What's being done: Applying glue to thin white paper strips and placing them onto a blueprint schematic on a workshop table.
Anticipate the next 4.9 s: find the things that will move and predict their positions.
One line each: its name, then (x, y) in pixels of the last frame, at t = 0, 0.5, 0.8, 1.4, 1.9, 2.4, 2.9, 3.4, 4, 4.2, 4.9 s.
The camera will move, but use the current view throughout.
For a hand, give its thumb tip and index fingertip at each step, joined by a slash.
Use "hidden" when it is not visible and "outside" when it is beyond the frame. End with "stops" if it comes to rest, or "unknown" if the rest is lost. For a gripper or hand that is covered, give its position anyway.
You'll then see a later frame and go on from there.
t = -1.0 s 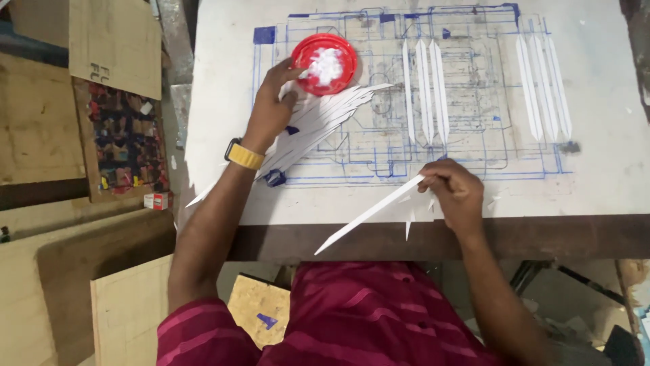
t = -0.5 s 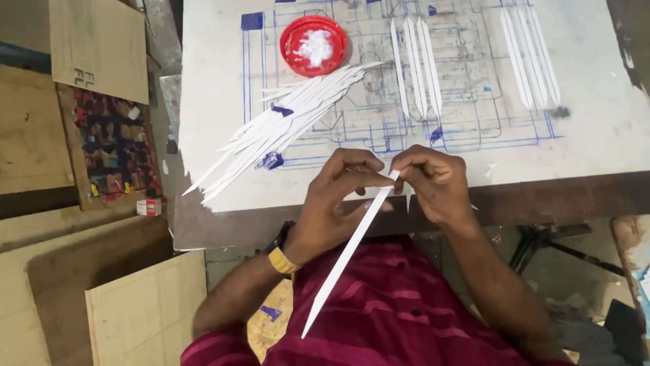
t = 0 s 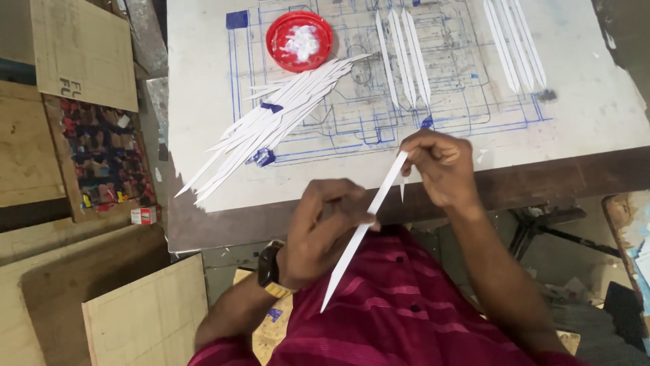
thin white pointed paper strip: (365, 228) (390, 167) (387, 170) (402, 199) (391, 190) (407, 159) (411, 51) stops
left hand: (376, 224)/(372, 215) (355, 219)/(340, 213) (362, 183)/(348, 178) (387, 202)/(365, 181) (387, 212)/(380, 206) (385, 189)/(362, 150) outside (403, 13)/(393, 19) (406, 22)/(393, 21) (405, 30)/(392, 22) (393, 21)/(386, 16)
right hand: (409, 151)/(405, 147) (445, 122)/(444, 100) (398, 175)/(392, 163) (404, 158)/(407, 155) (410, 150)/(405, 153) (432, 141)/(431, 136) (435, 74)/(438, 63) (421, 98)/(438, 81) (415, 99)/(433, 85) stops

